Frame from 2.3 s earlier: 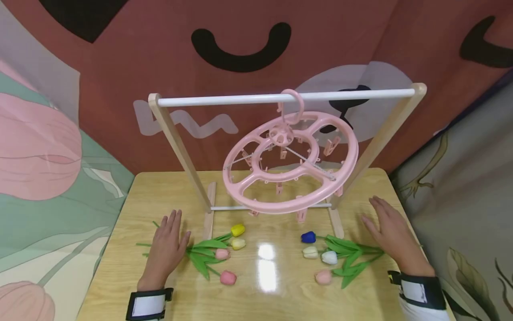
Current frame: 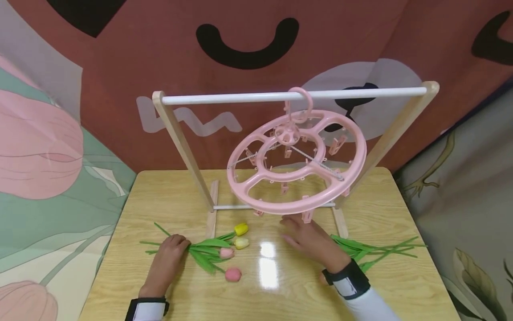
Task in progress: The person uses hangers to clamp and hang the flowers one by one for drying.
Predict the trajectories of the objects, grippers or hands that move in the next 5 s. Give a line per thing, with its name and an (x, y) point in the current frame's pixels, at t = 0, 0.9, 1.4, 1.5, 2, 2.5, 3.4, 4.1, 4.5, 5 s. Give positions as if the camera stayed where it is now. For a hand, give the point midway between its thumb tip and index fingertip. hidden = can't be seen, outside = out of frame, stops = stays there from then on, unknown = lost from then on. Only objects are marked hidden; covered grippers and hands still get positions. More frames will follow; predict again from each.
deep pink tulip: (198, 255) (213, 244) (225, 235) (226, 235) (226, 231) (231, 222) (227, 216) stops
left hand: (187, 247) (201, 239) (214, 230) (215, 229) (216, 226) (213, 223) (234, 215) (234, 217) stops
right hand: (283, 228) (263, 232) (254, 235) (255, 237) (259, 244) (262, 236) (258, 230) (258, 215) (255, 211) (256, 207)

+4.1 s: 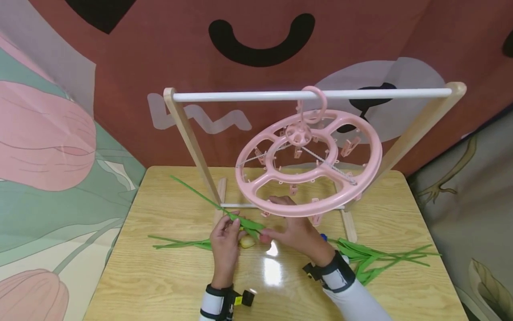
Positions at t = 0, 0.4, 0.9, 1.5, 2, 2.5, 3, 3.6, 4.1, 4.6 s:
deep pink tulip: (235, 217) (236, 217) (238, 216) (243, 212) (245, 211) (245, 212) (247, 210) (251, 201) (253, 208) (253, 208)
left hand: (241, 216) (242, 217) (245, 216) (250, 213) (253, 213) (253, 213) (255, 211) (234, 217) (209, 228) (199, 238)
right hand: (266, 216) (262, 211) (264, 208) (258, 208) (256, 205) (255, 205) (255, 203) (269, 205) (266, 217) (250, 228)

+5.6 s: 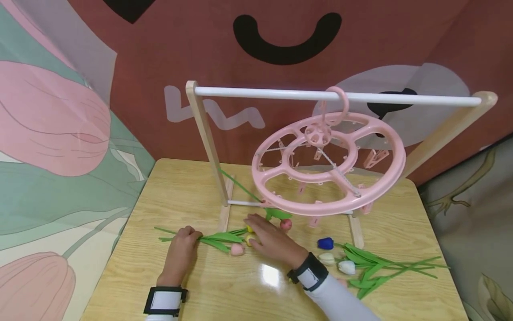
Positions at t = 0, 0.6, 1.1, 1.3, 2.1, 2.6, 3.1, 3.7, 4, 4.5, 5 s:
bright yellow tulip: (218, 235) (220, 234) (228, 231) (230, 231) (237, 223) (238, 221) (236, 217) (241, 220) (249, 221) (255, 220) (261, 218)
left hand: (199, 239) (203, 235) (209, 232) (209, 230) (246, 229) (252, 224) (244, 222) (251, 226) (255, 227) (262, 226) (269, 223)
right hand: (249, 231) (250, 230) (255, 233) (256, 235) (265, 236) (264, 237) (281, 237) (308, 227) (314, 210) (312, 216) (298, 216)

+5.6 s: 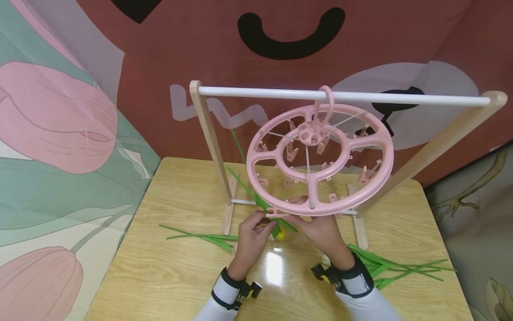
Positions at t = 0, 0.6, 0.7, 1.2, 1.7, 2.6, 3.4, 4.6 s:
left hand: (279, 220) (279, 217) (279, 216) (274, 211) (271, 214) (229, 219) (199, 240) (209, 233)
right hand: (286, 212) (283, 209) (283, 209) (281, 206) (285, 213) (260, 234) (252, 231) (251, 235)

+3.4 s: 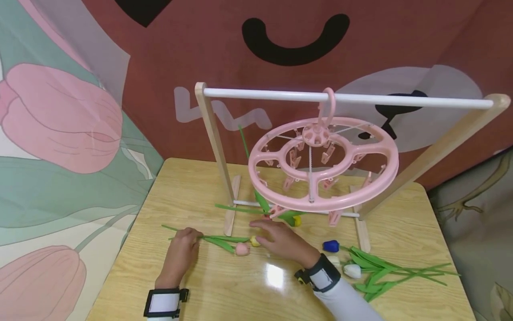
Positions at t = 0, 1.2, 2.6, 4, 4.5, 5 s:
pale yellow tulip: (225, 238) (232, 234) (254, 228) (261, 231) (267, 229) (271, 231)
left hand: (201, 241) (211, 234) (260, 234) (272, 235) (277, 235) (280, 236)
right hand: (254, 233) (253, 237) (279, 244) (323, 229) (334, 217) (336, 201)

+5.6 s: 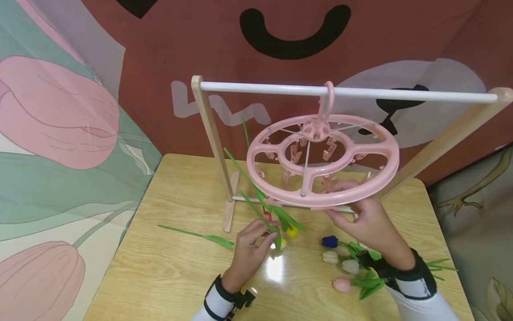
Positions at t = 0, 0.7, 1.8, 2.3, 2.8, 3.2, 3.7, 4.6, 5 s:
pale yellow tulip: (271, 227) (271, 221) (273, 216) (273, 215) (276, 215) (279, 216) (290, 218) stops
pink round clip hanger: (320, 156) (315, 155) (305, 152) (305, 151) (308, 152) stops
left hand: (281, 232) (282, 226) (286, 221) (284, 219) (284, 220) (275, 221) (248, 220) (195, 234) (192, 233)
right hand: (329, 201) (314, 210) (291, 215) (288, 211) (294, 215) (289, 234) (269, 233) (257, 238) (259, 237)

